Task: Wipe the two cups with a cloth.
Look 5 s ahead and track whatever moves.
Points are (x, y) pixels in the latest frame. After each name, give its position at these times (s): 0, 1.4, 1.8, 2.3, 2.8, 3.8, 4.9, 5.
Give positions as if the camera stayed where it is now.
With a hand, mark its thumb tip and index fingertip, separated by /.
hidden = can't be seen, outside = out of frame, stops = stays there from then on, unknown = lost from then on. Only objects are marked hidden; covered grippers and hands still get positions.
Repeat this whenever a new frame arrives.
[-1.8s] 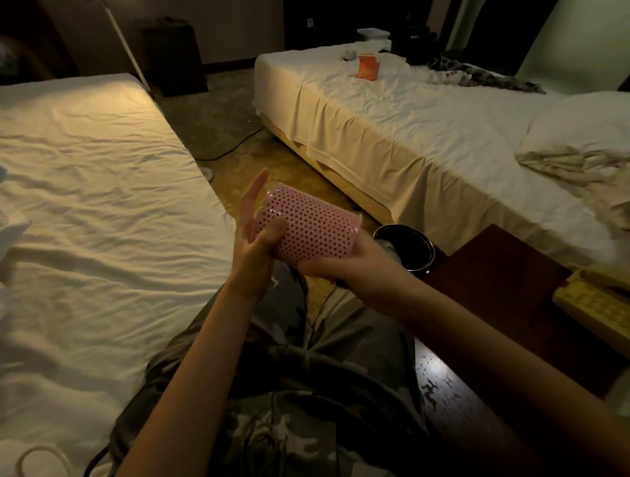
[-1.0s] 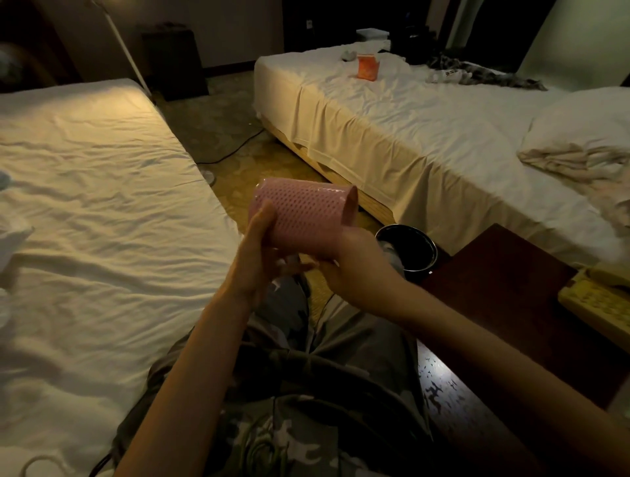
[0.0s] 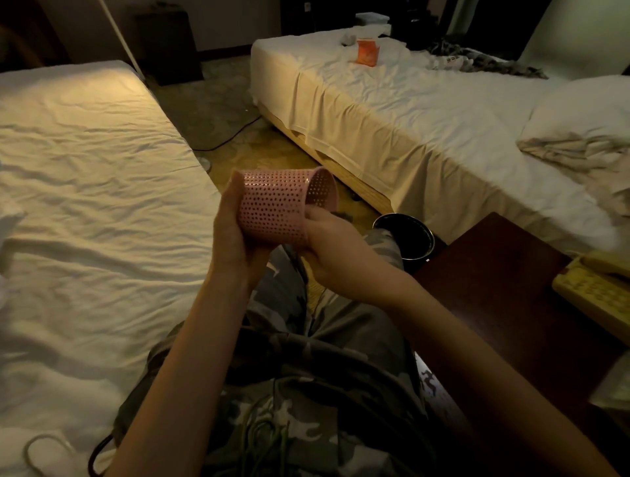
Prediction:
pink perforated cup: (285, 206) (324, 254) (307, 235) (290, 210) (380, 224) (622, 326) hidden hidden
dark green cloth: hidden (371, 227) (370, 216) (370, 199) (489, 251) (489, 251) (379, 169) (364, 175)
left hand: (249, 170)/(273, 177) (306, 207)/(322, 236) (271, 193)/(292, 197) (249, 195)/(278, 185) (365, 225)/(374, 224) (476, 332)/(482, 317) (333, 198)/(339, 198) (320, 198)/(326, 198)
right hand: (294, 241)/(270, 223) (336, 270)/(323, 257) (313, 261)/(294, 239) (377, 196)/(360, 177) (473, 201)/(496, 169) (620, 321)/(623, 332) (403, 193)/(385, 199) (383, 198)/(369, 207)

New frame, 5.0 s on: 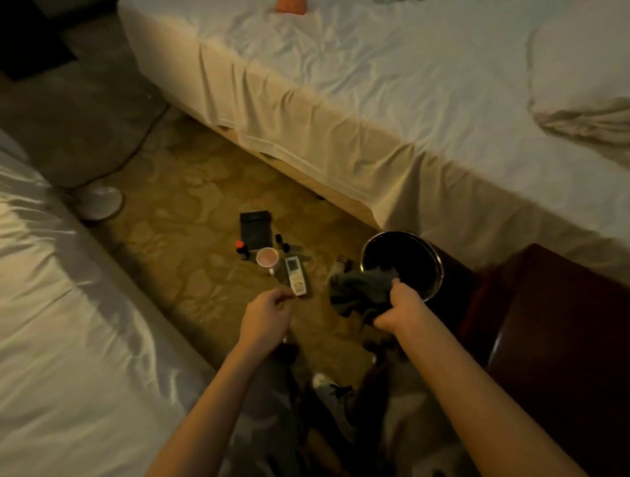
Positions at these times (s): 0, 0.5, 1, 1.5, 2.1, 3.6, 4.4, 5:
pale pink ribbed mug: (268, 260) (268, 260) (268, 257) (252, 274) (278, 257) outside (391, 460) outside
dark green cloth: (362, 292) (309, 269) (306, 283) (303, 301) hidden hidden outside outside
left hand: (289, 300)/(298, 292) (268, 281)/(269, 281) (273, 269)/(275, 273) (248, 276)/(252, 280) (259, 288)/(278, 281) outside/(440, 426) (320, 401)/(384, 374) (298, 454)/(397, 398)
right hand: (387, 277)/(366, 287) (330, 267)/(323, 275) (322, 280)/(312, 286) (300, 298)/(299, 303) (400, 217)/(387, 182) outside outside outside

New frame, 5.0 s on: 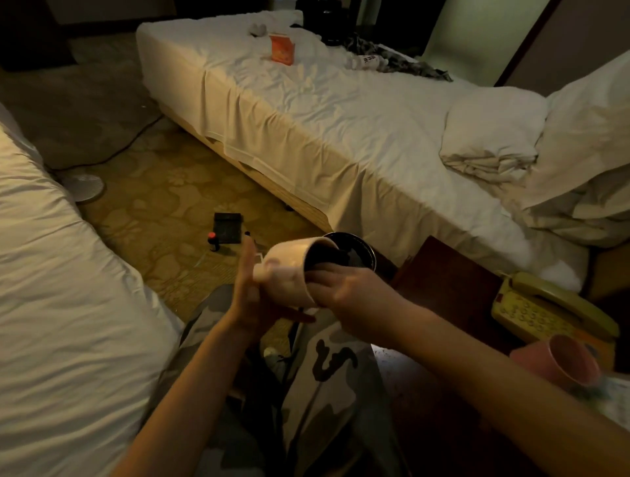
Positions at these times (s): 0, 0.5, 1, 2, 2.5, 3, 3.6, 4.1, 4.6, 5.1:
pale pink ribbed mug: (296, 271) (312, 291) (300, 285) (290, 291) (262, 280) (296, 278) (298, 290) (315, 286) (304, 284) (307, 266)
dark green cloth: (326, 258) (344, 329) (317, 275) (321, 293) (362, 252) (323, 260) (329, 247) (337, 244) (318, 232) (350, 238)
left hand: (258, 231)/(312, 256) (290, 264)/(301, 248) (267, 242)/(299, 257) (276, 258)/(284, 260) (224, 259)/(273, 255) (277, 272)/(293, 265) (245, 243)/(285, 271) (297, 240)/(298, 262) (314, 280)/(308, 244) (340, 260)/(306, 244)
right hand: (321, 309)/(294, 288) (325, 320)/(304, 276) (311, 321)/(282, 288) (300, 317)/(284, 281) (397, 256)/(369, 231) (279, 306)/(313, 242) (335, 247)/(324, 246) (348, 242)/(334, 247) (337, 237)/(311, 247) (341, 249)/(335, 230)

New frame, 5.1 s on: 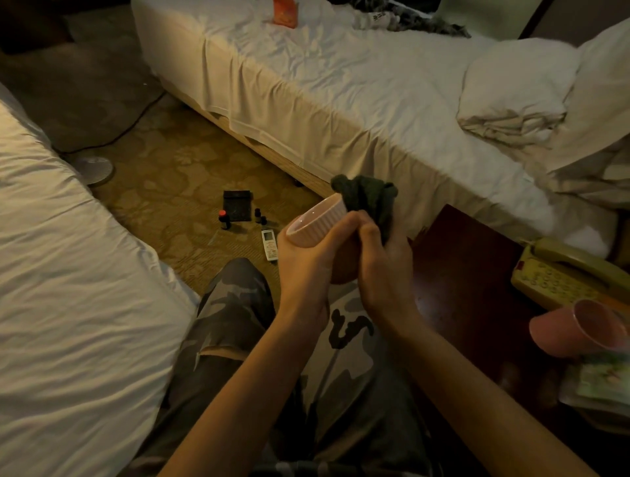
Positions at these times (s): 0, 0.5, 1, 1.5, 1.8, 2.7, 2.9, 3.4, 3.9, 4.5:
pale pink ribbed mug: (323, 232) (303, 215) (322, 246) (312, 232) (297, 208) (286, 226) (299, 223) (331, 235) (347, 236) (452, 293)
dark green cloth: (368, 200) (370, 210) (352, 196) (370, 224) (331, 226) (345, 224) (349, 235) (376, 267) (400, 295) (477, 377)
left hand: (358, 223)/(320, 211) (293, 209)/(296, 192) (346, 239)/(315, 208) (282, 203)/(309, 208) (293, 214)/(321, 213) (269, 228)/(285, 207) (296, 220)/(293, 204) (355, 244)/(305, 204) (380, 260)/(321, 192) (462, 330)/(458, 219)
right hand: (359, 211)/(352, 192) (372, 209)/(359, 193) (380, 195)/(338, 199) (377, 215)/(361, 203) (320, 237)/(332, 214) (346, 218)/(333, 199) (345, 231)/(342, 205) (376, 249)/(365, 231) (413, 268)/(392, 263) (473, 322)/(451, 325)

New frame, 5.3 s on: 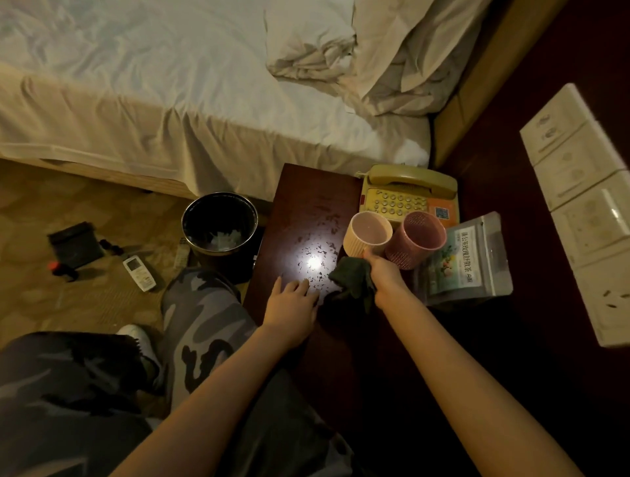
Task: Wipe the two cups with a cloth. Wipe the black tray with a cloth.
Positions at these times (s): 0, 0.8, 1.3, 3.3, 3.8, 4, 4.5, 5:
dark green cloth: (349, 285) (339, 278) (166, 245) hidden hidden hidden (88, 277) (105, 258)
black rectangular tray: (76, 245) (76, 245) (76, 245) (65, 241) (40, 233) (27, 229) outside (3, 209)
left hand: (317, 301)/(319, 285) (306, 294)/(307, 273) (102, 271)/(105, 266) (67, 263)/(59, 269) unknown
right hand: (362, 246)/(360, 256) (361, 248)/(356, 264) (194, 238)/(173, 237) unknown

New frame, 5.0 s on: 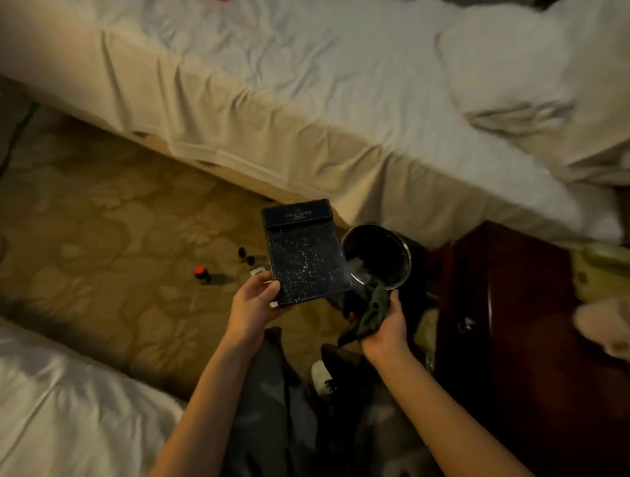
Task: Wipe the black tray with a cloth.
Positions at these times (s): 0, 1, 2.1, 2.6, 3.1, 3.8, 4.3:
dark green cloth: (363, 308) (459, 282) (410, 249) (386, 296) (369, 290) (385, 277) (386, 289)
black rectangular tray: (306, 252) (429, 296) (448, 313) (383, 294) (414, 328) (405, 319) (383, 308)
left hand: (275, 283)/(282, 276) (363, 308)/(370, 285) (380, 338)/(357, 294) (332, 307)/(336, 284) (353, 339)/(367, 316) (346, 324)/(357, 302) (341, 320)/(345, 294)
right hand: (391, 289)/(367, 285) (482, 256)/(459, 252) (418, 271)/(405, 246) (398, 320)/(376, 299) (373, 322)/(358, 290) (399, 300)/(384, 277) (393, 312)/(383, 283)

